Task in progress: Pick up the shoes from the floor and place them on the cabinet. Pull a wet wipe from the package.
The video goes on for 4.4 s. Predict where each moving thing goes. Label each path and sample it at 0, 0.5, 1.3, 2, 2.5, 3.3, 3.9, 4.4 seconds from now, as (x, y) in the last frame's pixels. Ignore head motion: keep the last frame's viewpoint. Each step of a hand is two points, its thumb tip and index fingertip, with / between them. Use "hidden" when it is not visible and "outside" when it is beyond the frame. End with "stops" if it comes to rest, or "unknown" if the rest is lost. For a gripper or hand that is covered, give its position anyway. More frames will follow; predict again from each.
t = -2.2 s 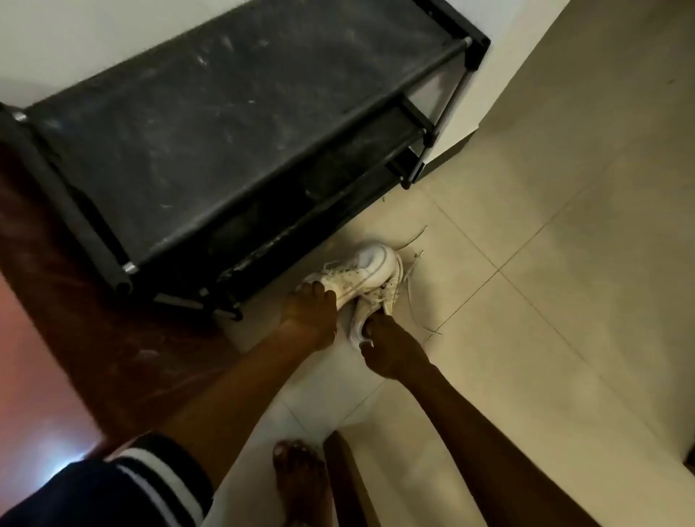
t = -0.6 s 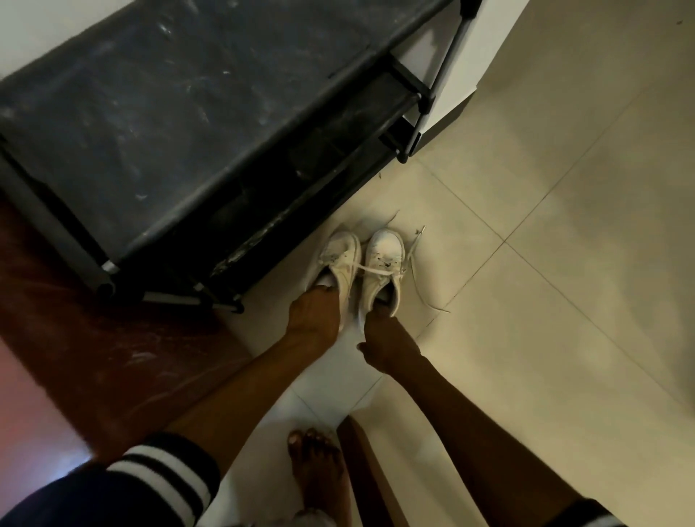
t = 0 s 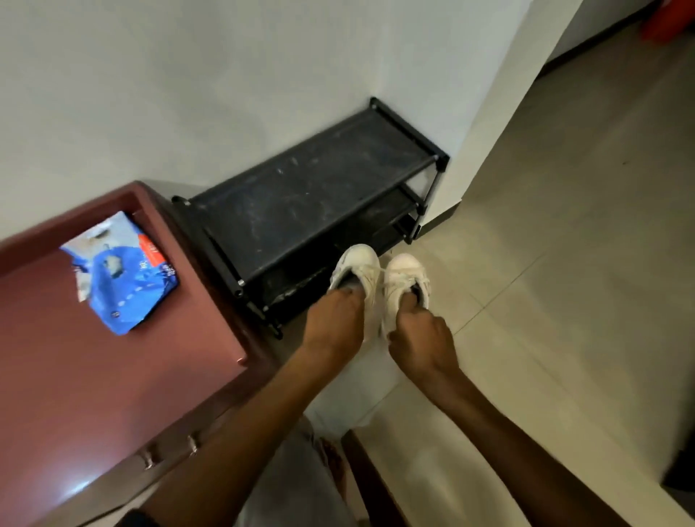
white sneaker: (354, 280) hidden outside outside outside outside outside outside
white sneaker: (405, 291) hidden outside outside outside outside outside outside
left hand: (349, 312)/(358, 295) outside outside outside outside outside outside outside
right hand: (392, 327)/(410, 289) outside outside (13, 462)/outside (43, 328)/(36, 305) outside outside (24, 472)/(30, 468)

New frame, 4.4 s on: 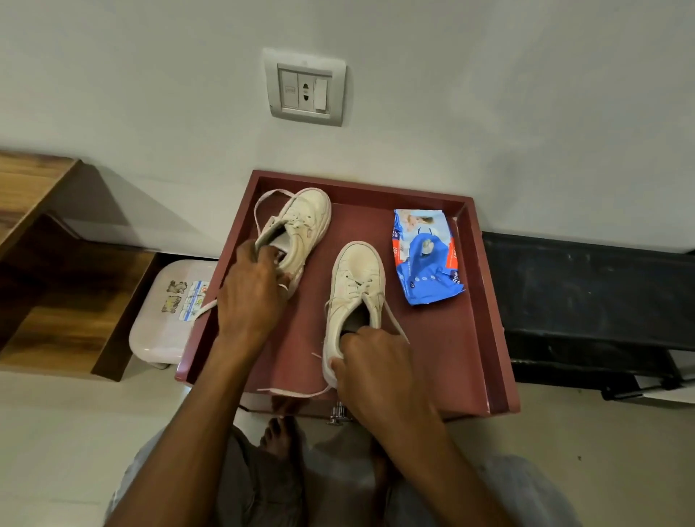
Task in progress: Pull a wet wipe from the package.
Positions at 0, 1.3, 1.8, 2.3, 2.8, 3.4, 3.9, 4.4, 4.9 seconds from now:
white sneaker: (354, 306) (342, 349) (332, 351) (343, 325) (354, 315) (358, 315) stops
white wet wipe: hidden hidden hidden hidden hidden (447, 237) (437, 242) (428, 249) (430, 251)
left hand: (281, 280)/(269, 255) (300, 354)/(285, 328) (291, 347)/(276, 321) (306, 321)/(287, 302) (314, 320)/(294, 300) (319, 320)/(299, 301) (318, 322)/(306, 301) stops
right hand: (339, 361)/(348, 362) (411, 200)/(392, 190) (355, 260)/(340, 239) (436, 248)/(438, 238) (435, 240)/(433, 246) (459, 227)/(457, 228) (422, 243)/(434, 234) (419, 249)/(443, 243) (423, 250)/(437, 241)

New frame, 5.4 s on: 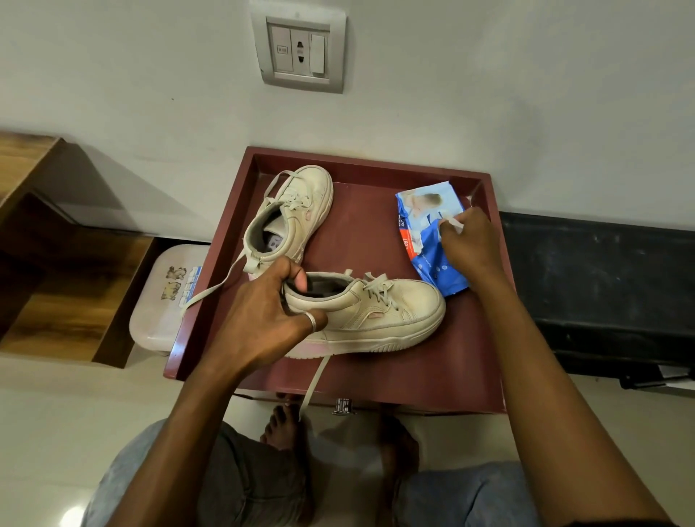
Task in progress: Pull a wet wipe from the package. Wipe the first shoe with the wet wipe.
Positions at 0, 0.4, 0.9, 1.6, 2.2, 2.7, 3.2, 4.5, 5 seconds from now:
white sneaker: (364, 315) (362, 317) (343, 333) (347, 310) (340, 311) (355, 308) stops
white wet wipe: (453, 223) (479, 216) (427, 250) (390, 265) (325, 288) (300, 273) (299, 271) (287, 266) (293, 273)
left hand: (317, 318)/(304, 295) (318, 322)/(303, 299) (302, 308)/(301, 281) (314, 272)/(312, 258) (295, 260)/(311, 268) (285, 261)/(312, 257) (279, 257)/(308, 252) (278, 268)/(303, 255) (276, 260)/(305, 257)
right hand: (445, 220)/(452, 231) (488, 202)/(484, 206) (435, 231)/(423, 228) (372, 266)/(389, 255) (338, 292)/(337, 281) (306, 292)/(298, 269) (313, 291)/(305, 269) (293, 297)/(286, 267) (315, 295)/(303, 272)

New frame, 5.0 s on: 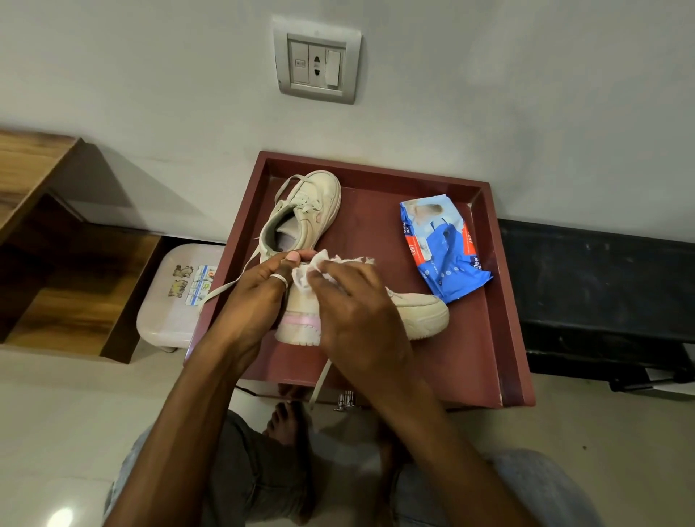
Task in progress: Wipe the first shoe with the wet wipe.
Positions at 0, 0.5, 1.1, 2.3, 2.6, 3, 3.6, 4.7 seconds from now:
white wet wipe: (311, 269) (298, 273) (293, 285) (365, 272) (353, 268) (367, 269) (331, 277) (365, 265)
left hand: (293, 257)/(320, 255) (290, 263)/(313, 255) (289, 259)/(313, 254) (289, 256)/(312, 258) (314, 267)/(316, 254) (316, 267)/(317, 253) (315, 269)/(315, 258) (313, 263)/(318, 247)
right hand: (330, 290)/(319, 270) (301, 306)/(292, 286) (296, 315)/(288, 294) (377, 289)/(366, 268) (359, 295)/(352, 267) (376, 283)/(369, 265) (347, 294)/(337, 275) (372, 282)/(366, 264)

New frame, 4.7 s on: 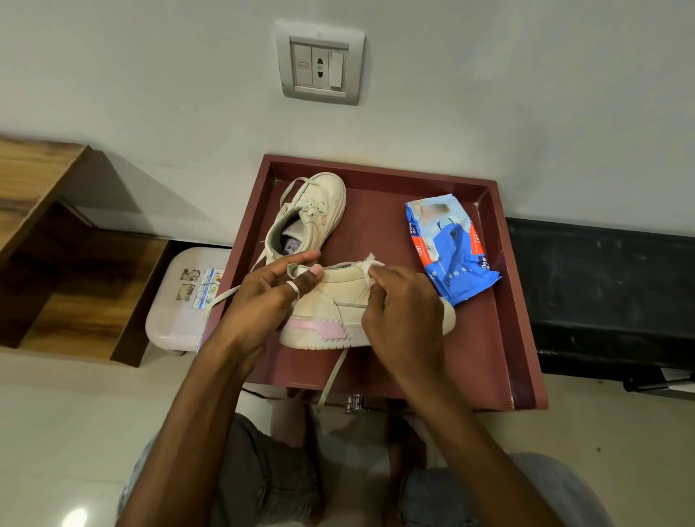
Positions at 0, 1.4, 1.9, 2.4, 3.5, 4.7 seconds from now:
white wet wipe: (371, 267) hidden (361, 284) (400, 301) (423, 300) (411, 312)
left hand: (319, 267)/(324, 251) (310, 268)/(319, 263) (308, 260)/(317, 259) (310, 264)/(315, 272) (332, 310)/(301, 299) (328, 314)/(330, 283)
right hand: (378, 285)/(372, 267) (292, 334)/(281, 318) (375, 314)/(357, 286) (421, 310)/(398, 294) (431, 302)/(415, 288) (417, 323)/(403, 307)

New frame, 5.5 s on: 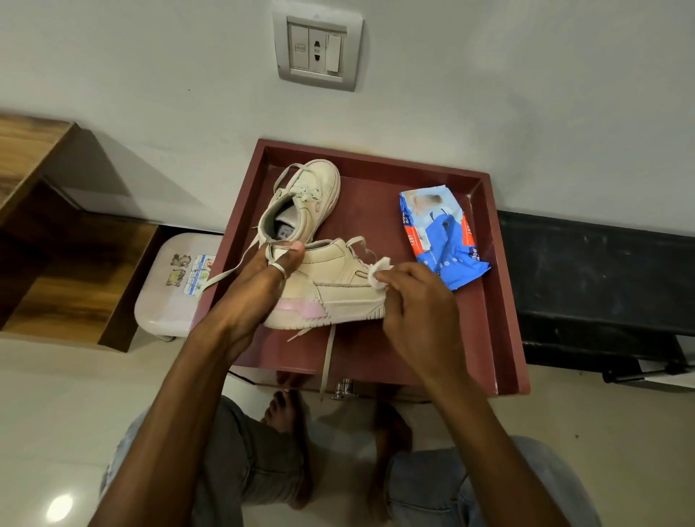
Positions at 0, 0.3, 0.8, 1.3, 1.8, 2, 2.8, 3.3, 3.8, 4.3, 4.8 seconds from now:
white wet wipe: (380, 272) (303, 285) (355, 277) (420, 271) (418, 270) (420, 285) hidden hidden (333, 290) (341, 296) (333, 281)
left hand: (304, 243)/(317, 236) (301, 244)/(315, 240) (304, 248)/(312, 245) (302, 250)/(307, 246) (307, 249)/(308, 245) (306, 247)/(307, 246) (303, 242)/(311, 244) (307, 250)/(313, 250) (308, 247)/(311, 250) stops
right hand: (397, 291)/(380, 275) (318, 312)/(297, 285) (367, 304)/(350, 281) (430, 278)/(422, 264) (430, 274)/(418, 262) (433, 286)/(420, 269) (283, 315)/(269, 292) (322, 312)/(302, 300) (355, 301)/(333, 288) (365, 303)/(339, 290) (345, 307)/(327, 299)

